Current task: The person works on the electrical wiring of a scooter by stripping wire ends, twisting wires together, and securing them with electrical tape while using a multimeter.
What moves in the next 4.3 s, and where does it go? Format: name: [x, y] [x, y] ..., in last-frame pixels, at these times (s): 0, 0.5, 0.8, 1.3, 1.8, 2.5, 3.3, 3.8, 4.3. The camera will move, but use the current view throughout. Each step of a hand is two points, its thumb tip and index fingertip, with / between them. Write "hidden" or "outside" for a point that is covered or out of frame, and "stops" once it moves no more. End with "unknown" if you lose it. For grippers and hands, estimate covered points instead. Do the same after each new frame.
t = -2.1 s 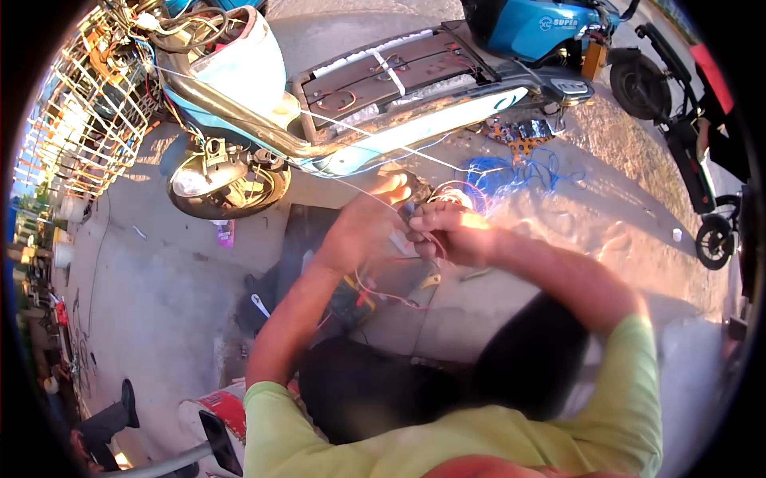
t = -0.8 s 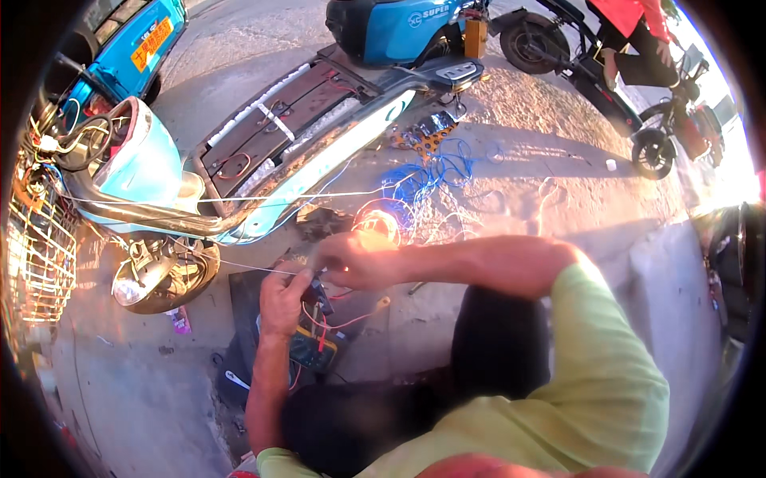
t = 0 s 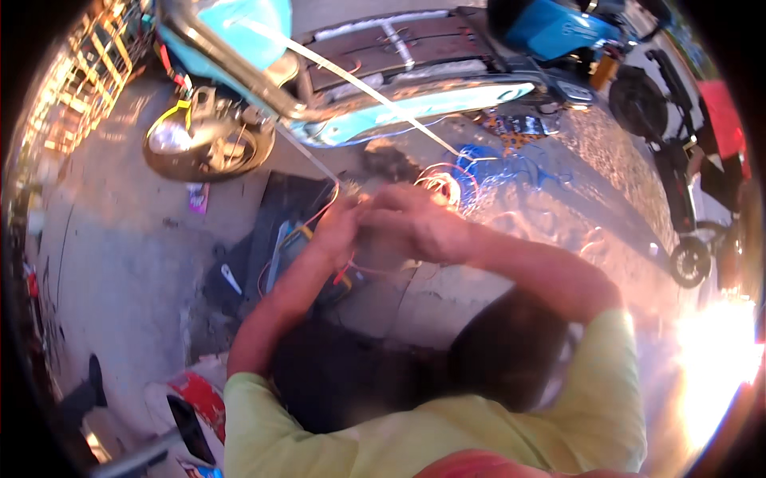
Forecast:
black electrical tape roll: [379, 226] [378, 230] [387, 229] [403, 190] [394, 195] [385, 207] [387, 203] [387, 216] [382, 214]
long stiff silver guide wire: [318, 166] [326, 176] [311, 176] [303, 175] [311, 179] [307, 184] [311, 175] [311, 179] [302, 183]
pink electrical wires: [371, 269] [374, 277] [371, 276] [418, 236] [405, 232] [409, 237] [414, 251] stops
left hand: [370, 201]/[378, 205] [378, 206]/[383, 219] [368, 199]/[374, 212] [365, 195]/[377, 202] [376, 210]/[377, 216] [371, 218]/[367, 224] [371, 205]/[368, 218] [374, 208]/[372, 215] [367, 208]/[363, 216]
right hand: [386, 239]/[368, 223] [407, 238]/[387, 236] [412, 228]/[393, 219] [408, 193]/[401, 180] [403, 197]/[396, 190] [390, 210]/[383, 202] [384, 222]/[386, 205] [386, 231]/[382, 215] [379, 236]/[384, 226]

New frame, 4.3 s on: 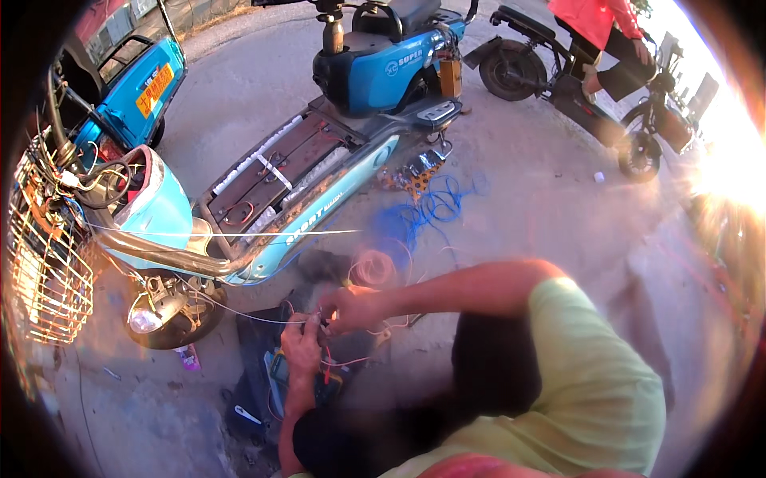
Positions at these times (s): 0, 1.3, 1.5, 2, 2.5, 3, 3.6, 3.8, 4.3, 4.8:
black electrical tape roll: [326, 315] [332, 326] [323, 329] [327, 297] [330, 311] [338, 307] [330, 319] [329, 319] [324, 324] [331, 314]
long stiff silver guide wire: [256, 318] [263, 302] [260, 310] [261, 313] [261, 316] [260, 310] [255, 311] [254, 315] [261, 308] [264, 312]
pink electrical wires: [369, 331] [376, 329] [356, 353] [356, 312] [357, 318] [347, 307] [345, 314] [341, 315] [347, 312] [347, 317]
left hand: [313, 316]/[315, 323] [315, 308]/[326, 310] [307, 310]/[318, 312] [308, 309]/[317, 312] [312, 314]/[317, 318] [311, 303]/[322, 313] [306, 306]/[316, 313] [310, 307]/[317, 314] [318, 308]/[326, 313] [319, 305]/[328, 305]
right hand: [330, 333]/[334, 323] [335, 322]/[323, 313] [332, 321]/[321, 314] [333, 284]/[332, 290] [343, 310]/[340, 314] [338, 319]/[326, 306] [347, 327]/[330, 312] [342, 324]/[324, 310] [335, 324]/[318, 317] [333, 304]/[326, 298]

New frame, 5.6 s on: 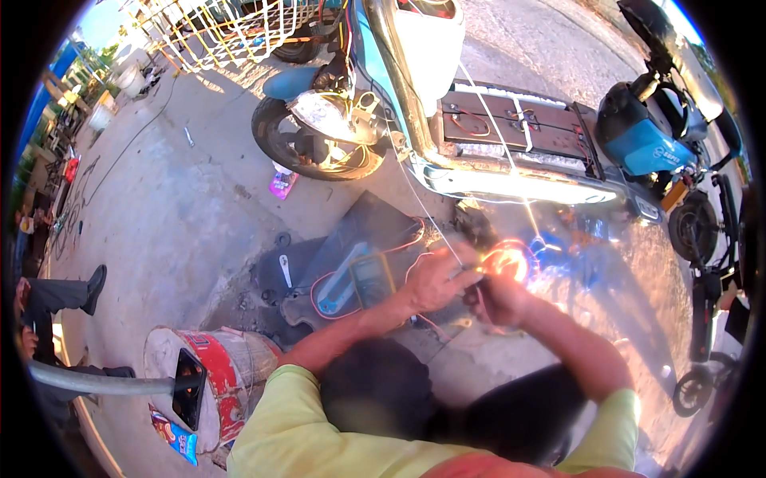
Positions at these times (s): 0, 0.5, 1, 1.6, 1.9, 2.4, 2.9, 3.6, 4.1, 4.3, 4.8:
black electrical tape roll: [472, 294] [459, 280] [451, 277] [457, 279] [456, 280] [454, 283] [433, 270] hidden hidden hidden hidden
long stiff silver guide wire: [431, 220] [421, 214] [417, 218] [428, 216] [430, 218] [434, 217] [453, 216] [438, 229] [511, 39] [518, 8] outside
pink electrical wires: [482, 305] [475, 301] [471, 305] [475, 304] [475, 306] [473, 310] [478, 296] [457, 288] [419, 246] [418, 238] [425, 233]
left hand: [476, 269]/[474, 261] [464, 269]/[465, 263] [460, 288]/[464, 271] [458, 293]/[463, 277] [462, 292]/[462, 278] [461, 291]/[465, 280] [446, 282]/[455, 273] [424, 201]/[435, 198] [416, 192]/[425, 194] [419, 181]/[428, 182] [417, 161]/[424, 162]
right hand: [474, 276]/[464, 287] [474, 283]/[471, 260] [468, 284]/[460, 265] [472, 272]/[472, 265] [469, 278]/[470, 271] [468, 284]/[471, 279] [476, 263]/[480, 257] [463, 284]/[465, 279] [547, 101]/[527, 81] outside outside

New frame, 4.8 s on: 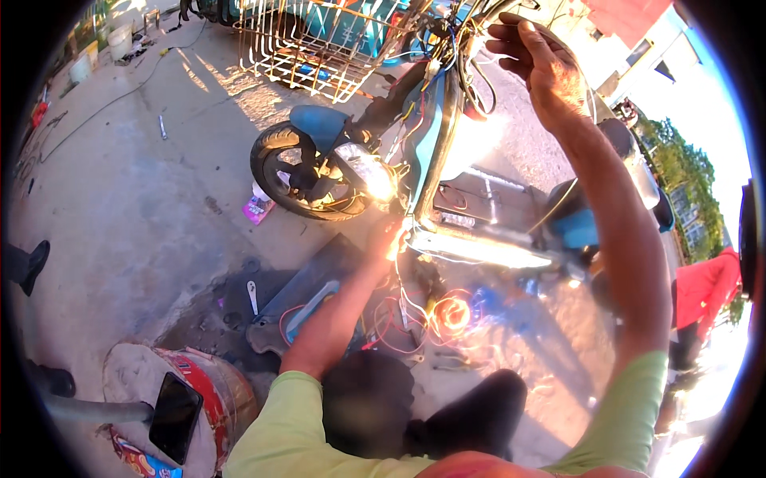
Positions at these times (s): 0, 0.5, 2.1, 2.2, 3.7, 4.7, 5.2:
long stiff silver guide wire: [588, 96] [606, 39] [655, 106] [653, 106] [575, 253] [475, 166] [551, 142]
pink electrical wires: [400, 281] [419, 280] [402, 273] [404, 272] [401, 269] [406, 288] [405, 285]
scooter headlight: [366, 171] [366, 171] [296, 128] [299, 128] [346, 156] [361, 153] [361, 154]
left hand: [404, 220]/[407, 221] [404, 226]/[405, 226] [335, 151]/[345, 156] [333, 152]/[342, 155] [406, 153]/[409, 145] [415, 132]/[418, 128] [414, 132]/[419, 130]
right hand: [525, 24]/[501, 18] [639, 7]/outside unknown

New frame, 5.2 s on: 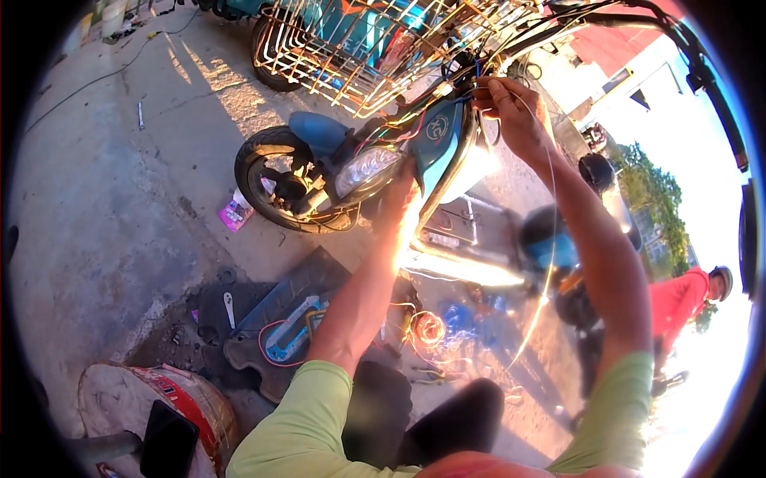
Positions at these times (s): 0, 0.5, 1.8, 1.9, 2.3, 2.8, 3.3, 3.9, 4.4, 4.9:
long stiff silver guide wire: [552, 179] [576, 189] [701, 218] [687, 245] [620, 291] [596, 267] [587, 314] [578, 378] [530, 381] [497, 366]
pink electrical wires: [405, 306] [397, 311] [542, 84] [549, 93] [518, 144] [497, 140] [510, 177] [509, 254] [465, 261] [446, 271]
scooter headlight: [369, 172] [358, 181] [380, 204] [379, 203] [373, 203] [368, 200] [355, 191] stops
left hand: [413, 153]/[417, 150] [403, 161]/[407, 158] [393, 213]/[387, 208] [389, 213]/[384, 211] [389, 218]/[388, 218] [384, 210]/[382, 209] [392, 217]/[392, 215] [389, 202]/[389, 205] [474, 325]/[472, 315] [474, 322]/[470, 321]
right hand: [489, 79]/[474, 78] [510, 67]/[490, 66] [704, 167]/[692, 129] [694, 194]/[681, 157] [620, 258]/[597, 237] [611, 287]/[584, 268] [616, 352]/[590, 339] [597, 389]/[570, 392] [510, 380]/[511, 364] [498, 342]/[486, 333]

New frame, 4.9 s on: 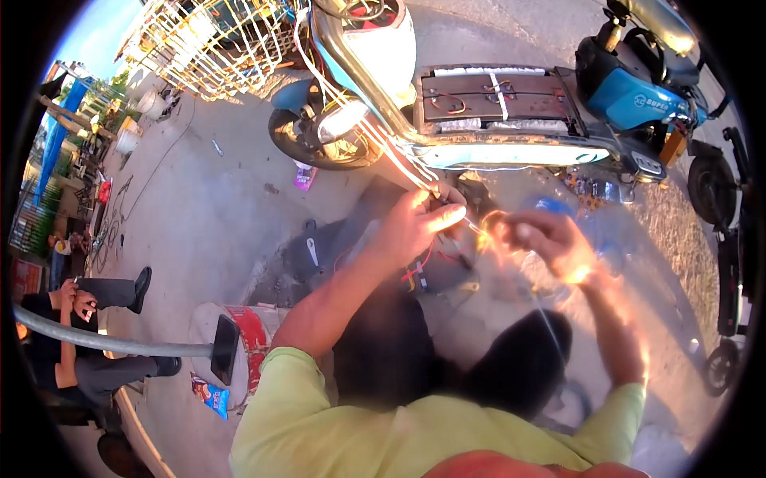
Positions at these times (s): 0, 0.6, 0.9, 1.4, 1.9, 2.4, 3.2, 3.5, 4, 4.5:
long stiff silver guide wire: [524, 272] [495, 227] [491, 233] [486, 215] [477, 194] [481, 188] [479, 190] [472, 186] [469, 192] [464, 204]
pink electrical wires: [395, 158] [395, 158] [390, 155] [417, 142] [444, 111] [445, 100] [447, 100] [445, 98] [452, 106] [457, 136]
left hand: [459, 210]/[461, 209] [434, 192]/[451, 193] [419, 183]/[437, 187] [403, 186]/[409, 191] [441, 162]/[420, 153] [419, 154]/[417, 154] [421, 154]/[416, 153] [422, 155]/[417, 156] [424, 161]/[420, 162] [422, 156]/[417, 149]
right hand: [514, 237]/[506, 224] [486, 224]/[482, 216] [481, 230]/[478, 221] [475, 209]/[472, 205] [473, 194]/[475, 187] [479, 187]/[478, 183] [477, 197]/[477, 193] [471, 195]/[470, 191] [464, 197]/[464, 195] [463, 208]/[461, 208]

